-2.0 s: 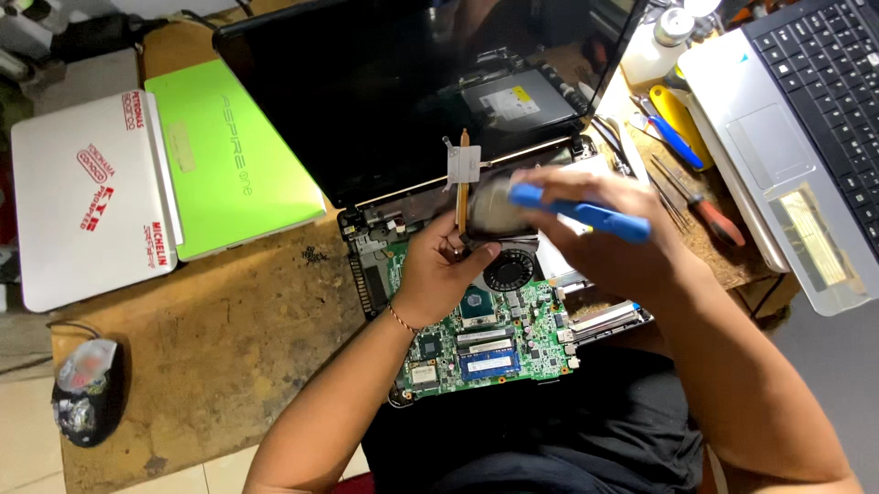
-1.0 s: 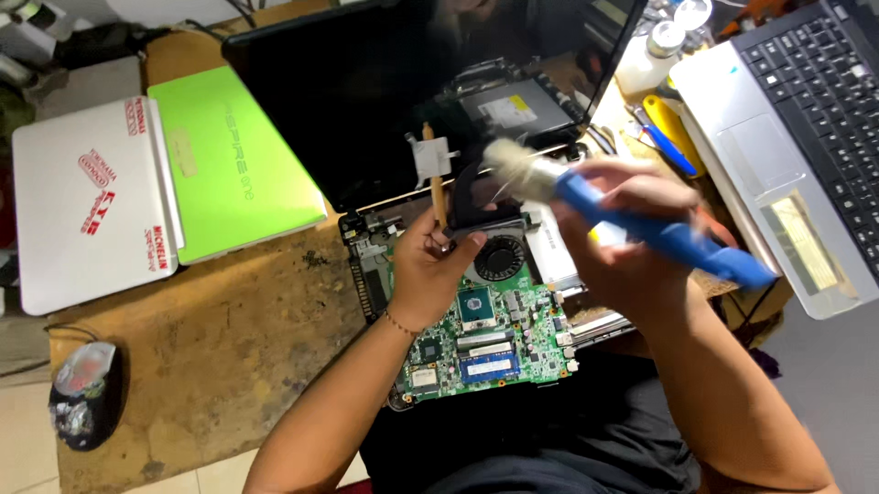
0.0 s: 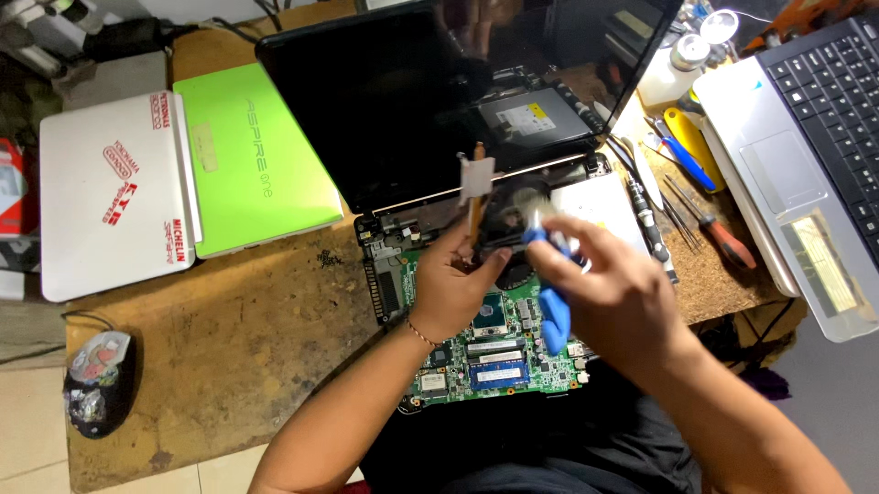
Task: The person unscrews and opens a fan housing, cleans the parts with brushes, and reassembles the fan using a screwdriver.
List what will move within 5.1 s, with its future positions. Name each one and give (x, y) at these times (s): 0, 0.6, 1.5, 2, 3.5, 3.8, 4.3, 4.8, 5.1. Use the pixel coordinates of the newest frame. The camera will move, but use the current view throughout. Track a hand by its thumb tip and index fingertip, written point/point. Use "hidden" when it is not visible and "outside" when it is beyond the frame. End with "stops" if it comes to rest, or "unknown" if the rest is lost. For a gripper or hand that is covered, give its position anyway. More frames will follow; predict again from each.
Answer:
black cooling fan with copper heat pipe: (511, 222) (506, 223) (523, 250) (524, 265) (500, 218) (499, 217) (483, 212) stops
blue-handled paintbrush: (545, 268) (561, 265) (622, 208) (572, 231) (803, 138) (762, 131) (680, 162) (683, 177) (683, 177)
left hand: (509, 251)/(503, 218) (502, 247)/(489, 202) (516, 264)/(508, 213) (522, 274)/(514, 219) (497, 242)/(485, 216) (493, 236)/(482, 205) (480, 234)/(462, 205) (480, 234)/(462, 202) (484, 229)/(466, 195)
right hand: (546, 256)/(531, 246) (551, 249)/(542, 246) (579, 235)/(600, 198) (564, 258)/(563, 213) (751, 147)/(842, 103) (746, 157)/(743, 116) (673, 183)/(680, 162) (641, 211)/(644, 205) (638, 209)/(645, 198)

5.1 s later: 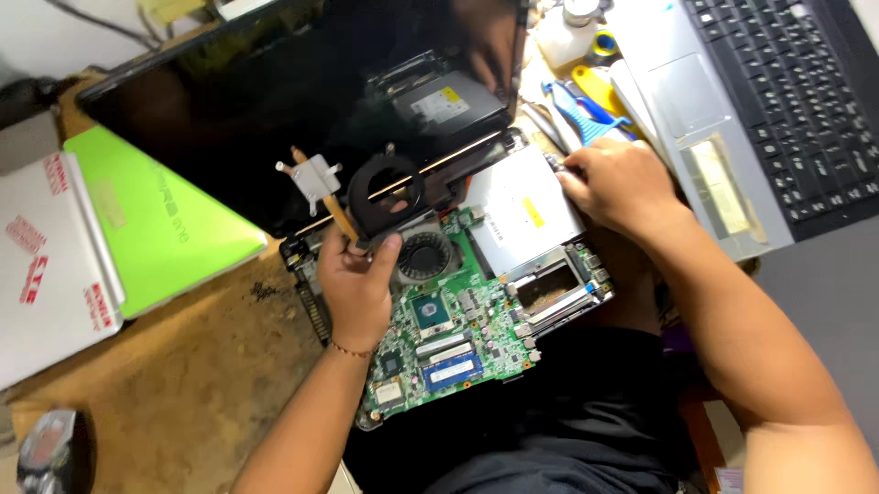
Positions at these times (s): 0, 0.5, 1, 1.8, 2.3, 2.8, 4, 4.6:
black cooling fan with copper heat pipe: (396, 211) (399, 219) (394, 231) (399, 240) (376, 229) (383, 227) (348, 214) (291, 216)
blue-handled paintbrush: (593, 129) (593, 129) (593, 129) (585, 133) (592, 137) (463, 281) (426, 312) (381, 301)
left hand: (394, 234)/(371, 202) (388, 242)/(376, 205) (351, 253)/(361, 225) (385, 265)/(379, 227) (369, 260)/(364, 227) (374, 261)/(374, 244) (348, 250)/(344, 228) (303, 249)/(283, 217)
right hand: (561, 177)/(567, 164) (474, 274)/(476, 238) (443, 280)/(422, 263) (597, 161)/(598, 131) (599, 160)/(620, 138) (459, 289)/(462, 262) (419, 302)/(430, 278) (372, 275)/(358, 267)

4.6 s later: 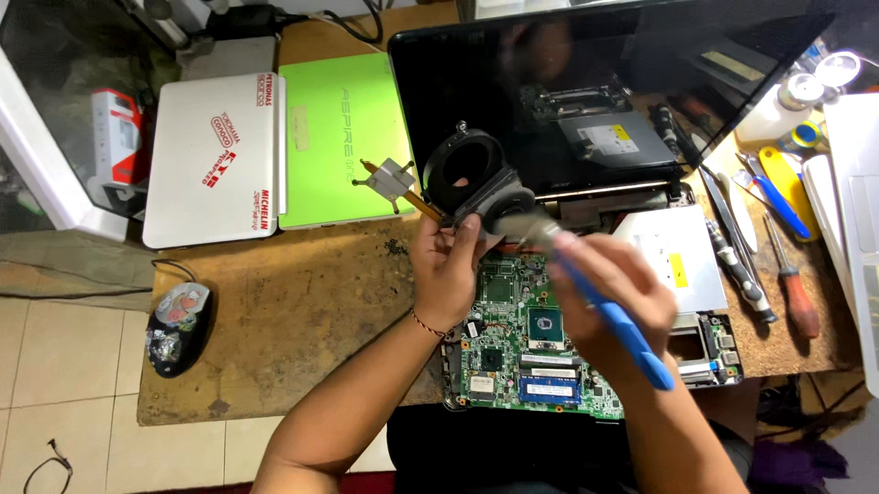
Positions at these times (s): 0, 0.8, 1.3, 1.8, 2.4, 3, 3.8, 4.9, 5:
black cooling fan with copper heat pipe: (470, 187) (466, 185) (479, 186) (484, 186) (500, 203) (520, 214) (553, 243) (561, 267) (564, 264)
blue-handled paintbrush: (584, 285) (595, 286) (555, 309) (586, 329) (805, 216) (782, 224) stops
left hand: (470, 219)/(461, 185) (466, 212)/(464, 189) (472, 222)/(469, 203) (478, 215)/(474, 197) (492, 228)/(489, 195) (507, 243)/(504, 219) (529, 268)/(540, 230) (548, 274)/(536, 248) (549, 276)/(537, 252)
right hand: (551, 262)/(550, 249) (554, 267)/(543, 241) (540, 289)/(523, 271) (573, 292)/(559, 270) (796, 235)/(804, 197) (729, 250)/(735, 233) (582, 266)/(598, 237) (577, 257)/(582, 251) (582, 260)/(591, 251)

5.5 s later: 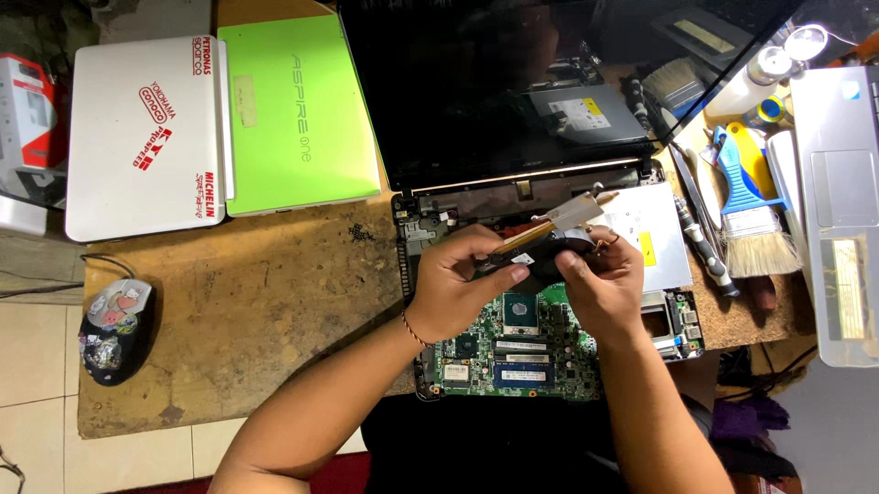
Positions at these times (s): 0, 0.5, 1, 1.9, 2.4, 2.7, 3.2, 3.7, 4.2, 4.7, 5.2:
black cooling fan with copper heat pipe: (540, 252) (530, 256) (526, 255) (498, 241) (491, 246) (504, 243) (519, 246) (522, 241) (521, 250) (526, 253) (528, 252)
black and silver precision screwdriver: (706, 248) (706, 248) (706, 248) (705, 235) (753, 263) (762, 295) (744, 296) (659, 296) (628, 289) (634, 299) (644, 303)
left hand: (530, 268)/(514, 249) (514, 250)/(511, 237) (508, 245)/(505, 242) (477, 226)/(472, 235) (466, 229)/(463, 238) (486, 228)/(477, 235) (503, 236)/(481, 218) (513, 247)/(528, 234) (522, 259)/(531, 243) (525, 260)/(529, 252) (510, 250)/(482, 181)
right hand: (555, 251)/(566, 243) (541, 244)/(546, 236) (549, 229)/(544, 229) (701, 257)/(717, 242) (755, 275)/(764, 266) (773, 310)/(791, 308) (756, 309)/(769, 313) (673, 303)/(718, 312) (650, 291)/(678, 297) (640, 308)/(681, 315) (654, 314)/(693, 321)

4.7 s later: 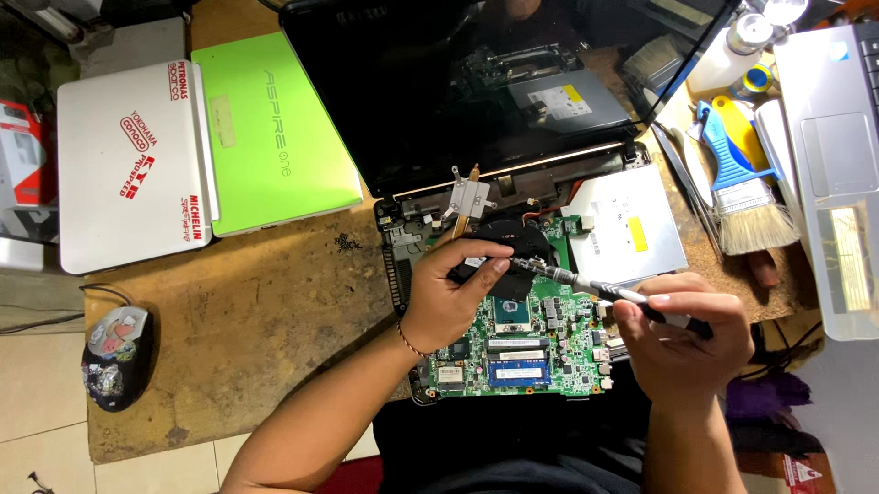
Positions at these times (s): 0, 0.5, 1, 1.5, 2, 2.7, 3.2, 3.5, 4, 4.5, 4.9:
black cooling fan with copper heat pipe: (505, 254) (507, 252) (509, 263) (511, 266) (509, 262) (461, 223) (449, 219) (456, 226) (469, 229) stops
black and silver precision screwdriver: (615, 294) (626, 297) (610, 296) (597, 294) (590, 292) (538, 250) (535, 245) (555, 236) (568, 245) (567, 250) (560, 258)
left hand: (504, 261)/(509, 252) (489, 252)/(454, 185) (493, 252)/(487, 212) (496, 257)/(489, 216) (497, 259)/(488, 208) (452, 231)/(408, 174) (440, 229)/(390, 173) (449, 234)/(401, 178) (462, 241)/(415, 183) (467, 245)/(419, 189) (468, 246)/(423, 192)
right hand: (624, 302)/(665, 307) (638, 307)/(677, 312) (623, 316)/(660, 319) (604, 315)/(644, 315) (599, 313)/(637, 315) (546, 283)/(576, 253) (554, 277)/(593, 246) (574, 265)/(604, 226) (587, 276)/(623, 235) (584, 288)/(620, 244) (581, 281)/(621, 267)

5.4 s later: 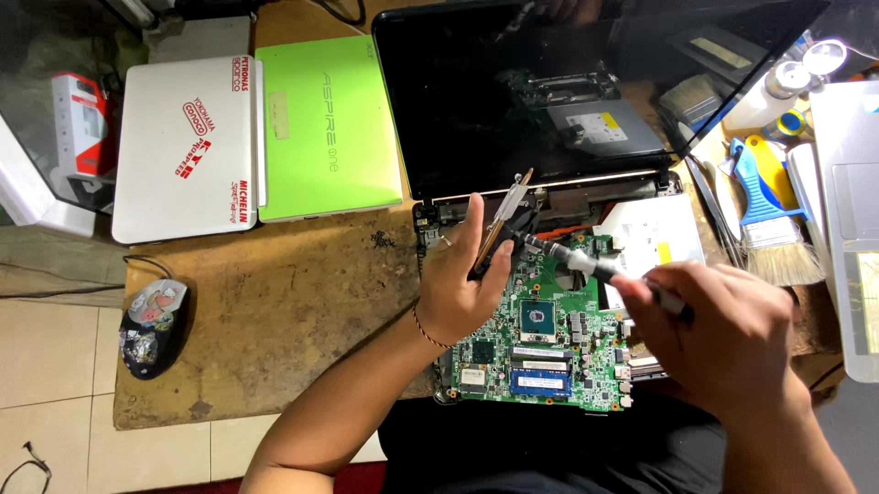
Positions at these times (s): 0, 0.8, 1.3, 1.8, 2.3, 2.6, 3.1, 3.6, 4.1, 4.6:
black cooling fan with copper heat pipe: (511, 236) (518, 239) (512, 234) (521, 247) (532, 236) (541, 262) (550, 300) (549, 306) (552, 312) (555, 316)
black and silver precision screwdriver: (602, 270) (599, 270) (593, 270) (795, 297) (745, 312) (741, 304) (669, 318) (664, 324) (667, 329) (673, 335)
left hand: (505, 248)/(473, 201) (518, 253)/(491, 211) (511, 246)/(475, 190) (503, 234)/(500, 212) (513, 244)/(507, 201) (536, 257)/(529, 220) (551, 277)/(557, 271) (552, 273)/(558, 277) (559, 281)/(564, 286) (559, 284)/(566, 286)
right hand: (614, 290)/(648, 285) (604, 297)/(628, 290) (608, 296)/(635, 286) (808, 319)/(844, 314) (757, 322)/(775, 327) (755, 315)/(775, 319) (673, 336)/(723, 340) (664, 338)/(711, 340) (668, 348)/(715, 347) (680, 353)/(724, 355)

